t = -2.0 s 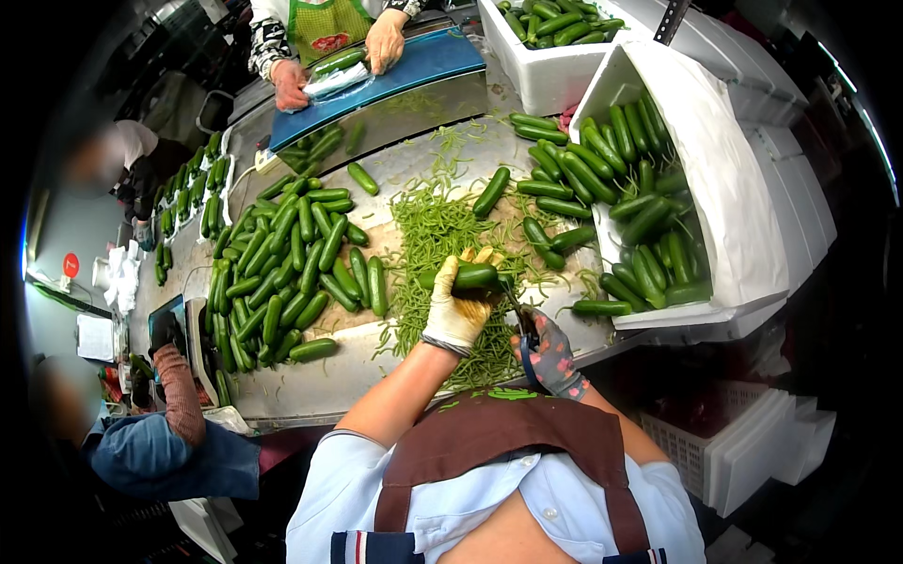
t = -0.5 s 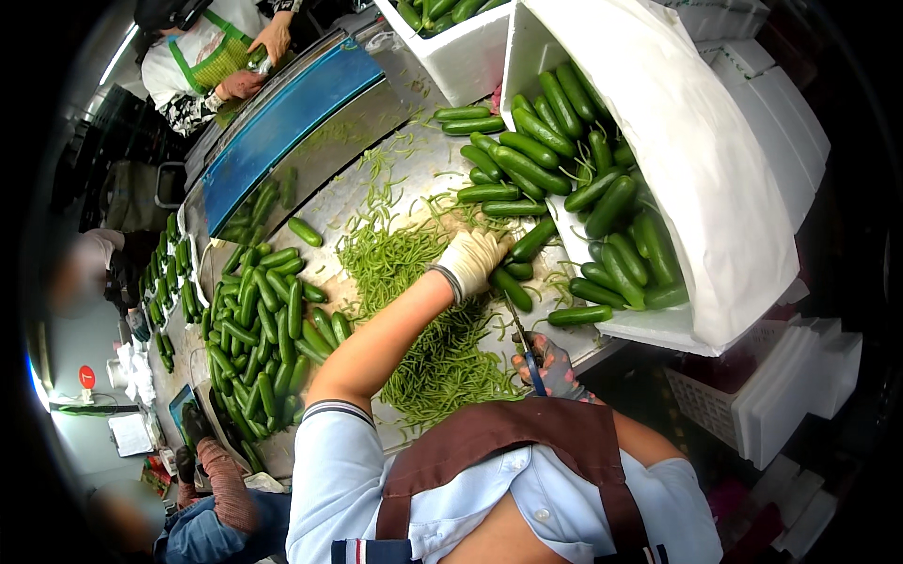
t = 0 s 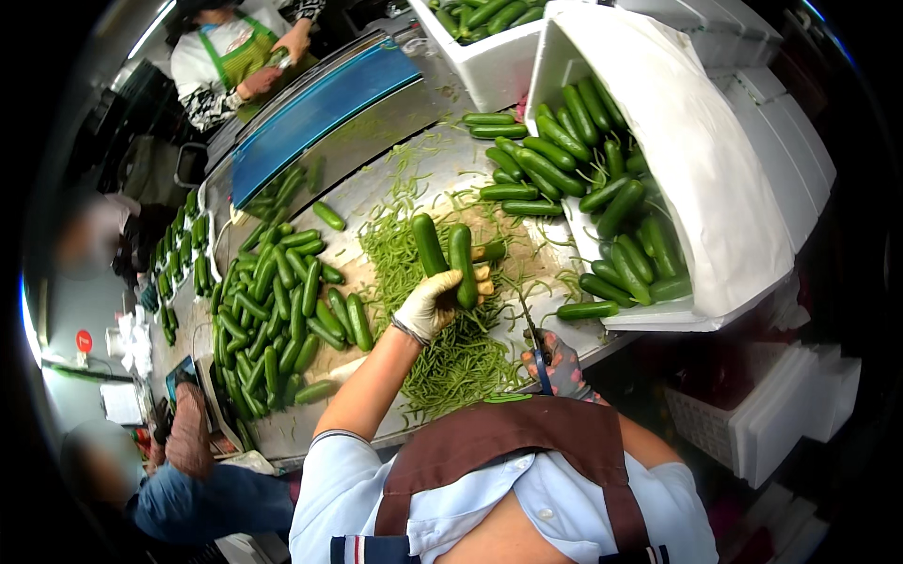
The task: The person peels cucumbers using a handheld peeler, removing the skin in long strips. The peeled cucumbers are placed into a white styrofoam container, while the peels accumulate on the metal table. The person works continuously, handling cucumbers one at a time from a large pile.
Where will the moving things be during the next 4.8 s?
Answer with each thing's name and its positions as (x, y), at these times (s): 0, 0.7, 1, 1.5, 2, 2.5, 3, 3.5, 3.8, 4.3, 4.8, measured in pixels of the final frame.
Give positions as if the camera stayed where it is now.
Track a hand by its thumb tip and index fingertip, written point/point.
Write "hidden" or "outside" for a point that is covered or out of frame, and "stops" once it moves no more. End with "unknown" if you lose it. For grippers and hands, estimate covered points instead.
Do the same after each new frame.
blue-handled scissors: (536, 343) (532, 318) (507, 336) (499, 338) (517, 340) (534, 339) (533, 341) (532, 344) (554, 341) (549, 342) (564, 353)
bunch of green cucumbers: (446, 257) (439, 306) (430, 307) (412, 309) hidden hidden hidden hidden hidden hidden hidden
bunch of green cucumbers: hidden (468, 255) (468, 255) (468, 255) (476, 252) (530, 211) (535, 219) (532, 249) (511, 266) (505, 287) (508, 288)
left hand: (459, 272)/(476, 256) (451, 285)/(479, 279) (444, 283)/(475, 277) (425, 291)/(454, 284) (465, 252)/(461, 236) (527, 226)/(521, 175) (519, 234)/(512, 197) (516, 256)/(522, 229) (504, 289)/(506, 244) (507, 313)/(504, 276) (512, 315)/(511, 285)
right hand: (558, 333)/(535, 340) (529, 338)/(533, 314) (519, 352)/(517, 324) (503, 354)/(505, 333) (515, 349)/(512, 340) (549, 335)/(528, 343) (523, 364)/(523, 346) (528, 356)/(527, 344) (557, 340)/(539, 347) (560, 337)/(549, 342) (579, 345)/(553, 362)

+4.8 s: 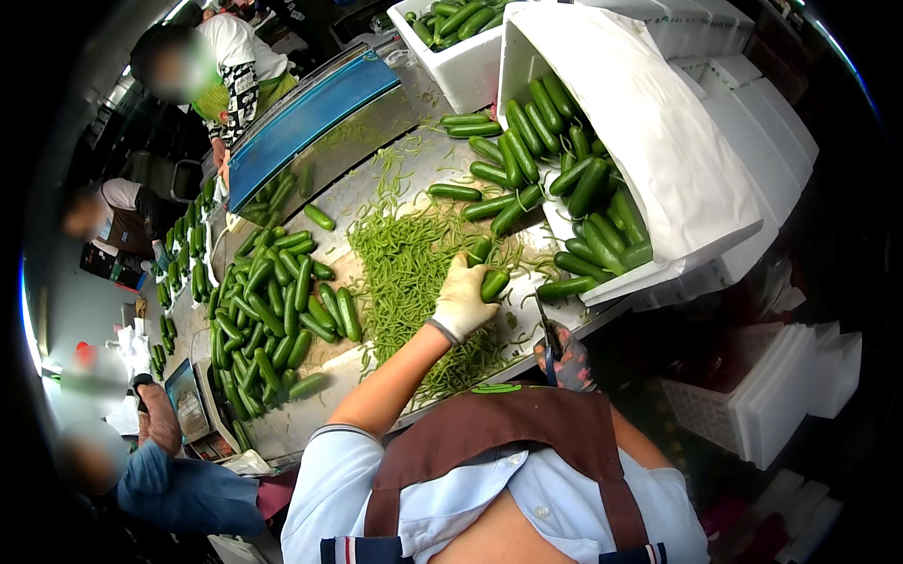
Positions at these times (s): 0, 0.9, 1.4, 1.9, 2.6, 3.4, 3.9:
blue-handled scissors: (549, 336) (515, 327) (490, 321) (482, 314) (476, 336) (539, 329) (532, 315)
bunch of green cucumbers: (487, 269) (417, 297) (410, 299) (404, 302) (339, 286) hidden hidden
bunch of green cucumbers: (504, 209) (504, 209) (504, 209) (504, 209) (504, 209) (516, 210) (456, 257)
left hand: (494, 298)/(491, 269) (454, 309)/(437, 287) (386, 280)/(412, 270) (376, 286)/(407, 275) (309, 275)/(328, 268) (510, 233)/(490, 215) (445, 278)/(434, 241)
right hand: (564, 327)/(539, 345) (511, 345)/(510, 326) (493, 338)/(491, 312) (493, 333)/(489, 307) (474, 354)/(475, 330) (546, 337)/(531, 338) (545, 309)/(530, 309)

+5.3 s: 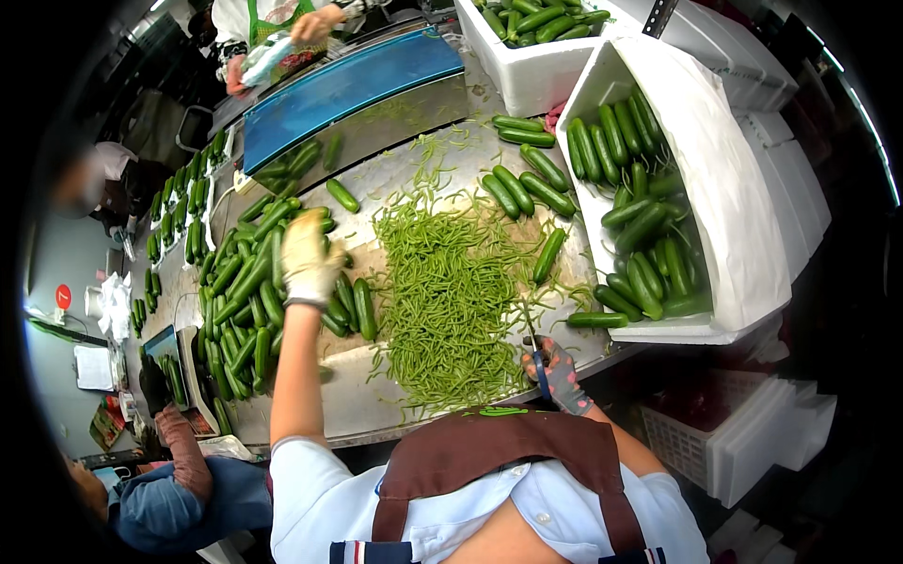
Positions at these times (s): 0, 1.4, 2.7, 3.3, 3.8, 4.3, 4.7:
blue-handled scissors: (536, 350) (532, 345) (529, 348) (538, 354) (554, 351) (551, 351) (553, 318)
bunch of green cucumbers: (508, 192) (481, 300) (385, 297) hidden hidden hidden hidden
bunch of green cucumbers: (546, 180) (546, 180) (546, 180) (546, 180) (544, 193) (531, 197) (491, 241)
left hand: (337, 241)/(321, 209) (481, 324)/(470, 274) (372, 279)/(421, 274) (429, 212)/(434, 199) (527, 207)/(545, 158) (515, 213)/(520, 160) (485, 267)/(465, 197)
right hand: (536, 353)/(534, 347) (532, 353)/(529, 346) (541, 335)/(515, 356) (551, 343)/(539, 349) (562, 349)/(547, 356) (561, 341)/(542, 357) (562, 314)/(543, 313)

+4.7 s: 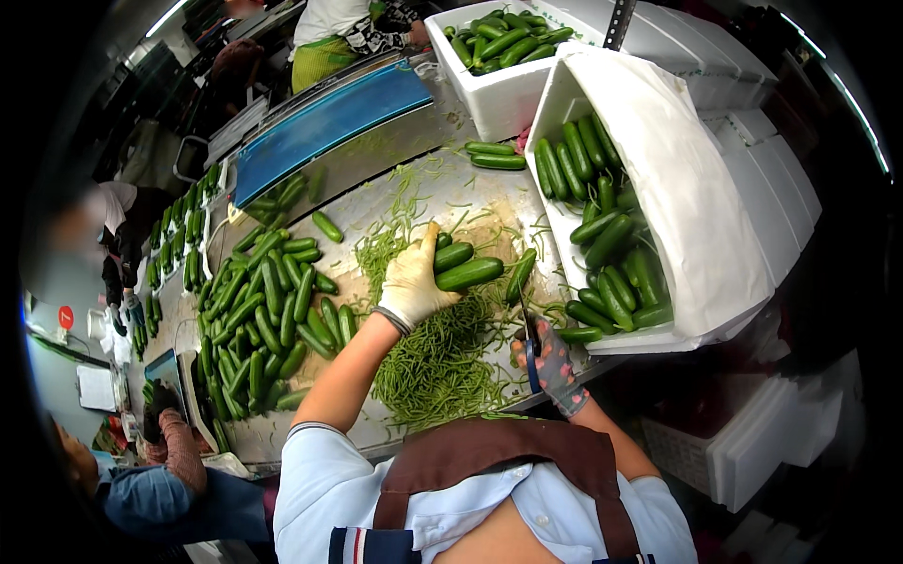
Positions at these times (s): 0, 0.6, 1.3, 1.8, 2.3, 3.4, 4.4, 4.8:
blue-handled scissors: (531, 336) (515, 348) (517, 345) (505, 367) (512, 379) (529, 370) (519, 322) (507, 334)
bunch of green cucumbers: (461, 264) (462, 328) (445, 325) (374, 295) hidden hidden hidden hidden
bunch of green cucumbers: (495, 155) (495, 155) (495, 155) (495, 155) (495, 155) (498, 172) (439, 254) (443, 298)
left hand: (458, 289)/(436, 224) (462, 352)/(440, 282) (448, 352)/(451, 307) (328, 279)/(372, 278) (384, 245)/(390, 232) (501, 188)/(507, 175) (411, 240)/(437, 237) (414, 281)/(439, 280)
right hand: (539, 332)/(520, 331) (503, 365)/(518, 331) (523, 346)/(512, 337) (509, 358)/(503, 362) (518, 373)/(506, 375) (542, 366)/(526, 371) (508, 345)/(528, 315) (500, 349)/(510, 332)

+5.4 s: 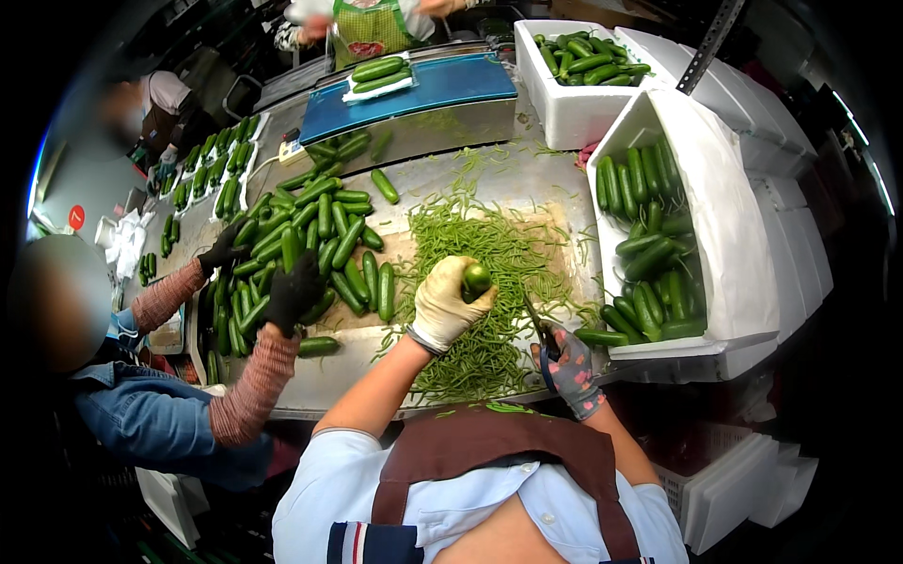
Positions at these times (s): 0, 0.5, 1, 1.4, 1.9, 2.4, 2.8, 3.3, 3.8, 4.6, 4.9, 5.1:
blue-handled scissors: (542, 331) (514, 343) (504, 353) (532, 377) (575, 394) (566, 366) (553, 319) (511, 301) (504, 294) (531, 326) stops
bunch of green cucumbers: hidden (614, 324) (614, 324) (614, 324) (625, 329) (537, 288) (518, 347) (497, 346) (501, 351) (484, 291) stops
left hand: (489, 287)/(474, 265) (482, 304)/(461, 235) (357, 252)/(356, 230) (482, 265)/(493, 211) (597, 329)/(632, 294) (526, 320)/(531, 271) (502, 350)/(535, 320) (490, 334)/(506, 323) (493, 315)/(503, 310) (457, 258)/(504, 263) (455, 260)/(498, 268) (457, 263)/(496, 274)
right hand: (539, 350)/(543, 329) (519, 361)/(523, 337) (506, 371)/(508, 354) (521, 395)/(530, 375) (582, 390)/(561, 388) (572, 366)/(554, 368) (557, 308)/(541, 293) (513, 318)/(525, 294) (504, 313)/(515, 282) (532, 342)/(539, 319) stops

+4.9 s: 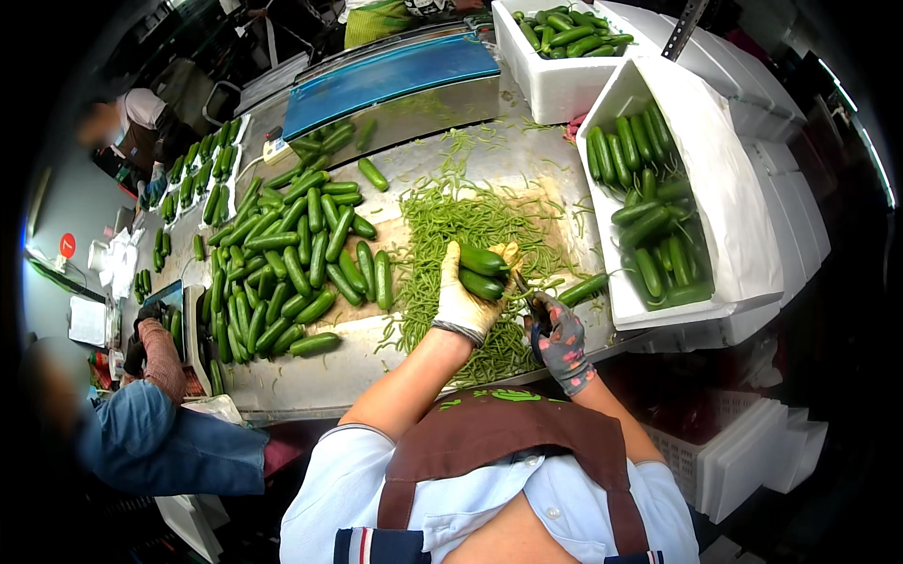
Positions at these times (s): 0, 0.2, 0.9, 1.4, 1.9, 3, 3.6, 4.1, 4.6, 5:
blue-handled scissors: (535, 303) (531, 301) (523, 323) (574, 348) (597, 353) (581, 305) (565, 323) (568, 322) (533, 303) (549, 322)
bunch of green cucumbers: (481, 271) (483, 275) (391, 243) hidden hidden hidden hidden hidden hidden hidden
bunch of green cucumbers: hidden hidden (639, 219) (639, 219) (642, 218) (523, 246) (509, 305) (495, 278) (494, 278) (391, 242)
left hand: (451, 241)/(495, 246) (453, 244)/(494, 252) (351, 232)/(388, 222) (578, 298)/(569, 282) (641, 238)/(632, 196) (504, 243)/(544, 234) (505, 339)/(511, 284) (493, 275)/(512, 267) (474, 245)/(505, 258) (356, 220)/(383, 224)
right hand: (533, 321)/(539, 294) (531, 319)/(539, 292) (521, 340)/(523, 320) (566, 363)/(566, 351) (612, 357)/(590, 360) (580, 316)/(575, 301) (555, 344)/(561, 316) (558, 334)/(562, 316) (539, 322)/(544, 292) (546, 340)/(547, 317)

